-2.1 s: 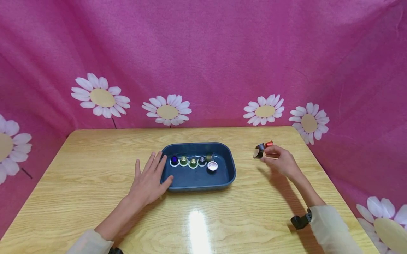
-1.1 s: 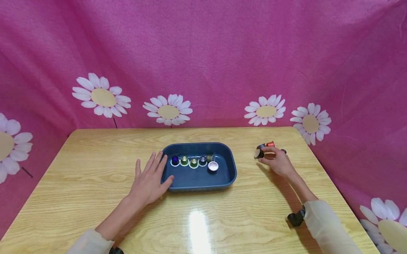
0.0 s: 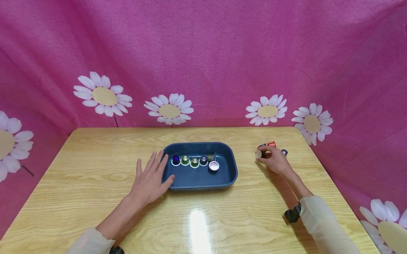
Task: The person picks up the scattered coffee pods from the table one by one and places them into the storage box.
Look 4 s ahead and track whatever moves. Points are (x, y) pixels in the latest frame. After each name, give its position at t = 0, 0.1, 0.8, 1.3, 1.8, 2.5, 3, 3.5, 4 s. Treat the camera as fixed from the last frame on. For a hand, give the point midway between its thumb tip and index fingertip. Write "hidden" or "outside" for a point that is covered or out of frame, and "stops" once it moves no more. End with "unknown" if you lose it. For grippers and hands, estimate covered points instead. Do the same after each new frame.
black coffee pod: (260, 155) (260, 155) (260, 155) (257, 151) (244, 149) (219, 153) (206, 158) (193, 163) (184, 167)
right hand: (258, 153) (258, 153) (258, 154) (254, 150) (241, 148) (218, 153) (205, 158) (192, 163) (184, 167)

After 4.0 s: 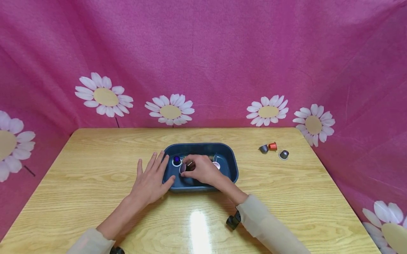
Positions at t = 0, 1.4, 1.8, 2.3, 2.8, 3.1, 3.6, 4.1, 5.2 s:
right hand: (185, 167) (183, 170) (184, 170) (189, 162) (210, 148) (225, 148) (248, 146) (268, 145) (280, 149)

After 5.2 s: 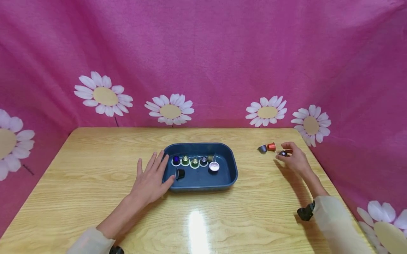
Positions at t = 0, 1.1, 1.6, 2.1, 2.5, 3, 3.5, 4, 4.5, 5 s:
dark purple coffee pod with silver rim: (283, 154) (282, 155) (284, 152) (277, 147) (264, 145) (256, 145) (246, 149) (231, 155) (215, 165) (203, 167)
right hand: (279, 150) (280, 153) (282, 151) (274, 146) (263, 144) (254, 145) (245, 149) (230, 155) (215, 164) (203, 166)

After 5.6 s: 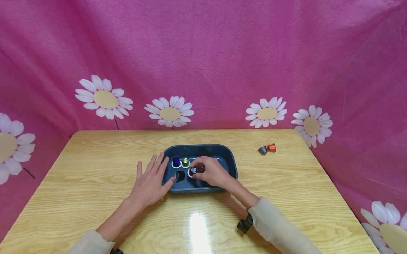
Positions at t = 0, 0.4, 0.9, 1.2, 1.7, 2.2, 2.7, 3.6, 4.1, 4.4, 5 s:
right hand: (194, 171) (193, 171) (191, 171) (191, 171) (191, 172) (191, 173) (190, 173) (195, 165) (211, 154) (226, 149) (257, 145)

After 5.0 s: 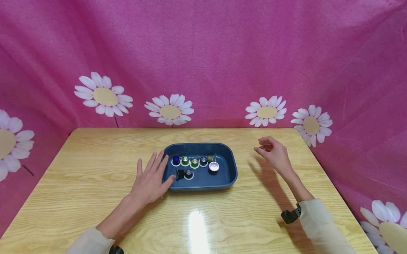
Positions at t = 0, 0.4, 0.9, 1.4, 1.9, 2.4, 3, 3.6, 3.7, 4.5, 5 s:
gray coffee pod: (262, 149) (262, 149) (262, 149) (262, 149) (262, 148) (262, 149) (262, 148) (262, 147) (261, 145) (249, 144) (239, 146)
right hand: (256, 144) (265, 147) (266, 148) (266, 150) (265, 149) (264, 148) (264, 148) (263, 147) (262, 146) (251, 145) (241, 147)

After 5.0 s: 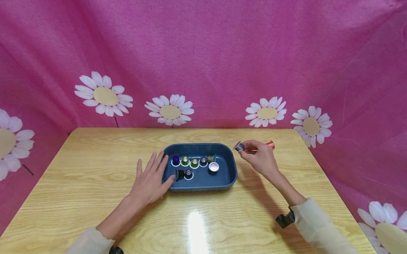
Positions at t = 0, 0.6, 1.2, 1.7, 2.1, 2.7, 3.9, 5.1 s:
gray coffee pod: (239, 147) (225, 154) (211, 162) (204, 166) (201, 170) (199, 173) (196, 175) (196, 176)
right hand: (241, 148) (228, 156) (214, 162) (206, 167) (204, 170) (201, 172) stops

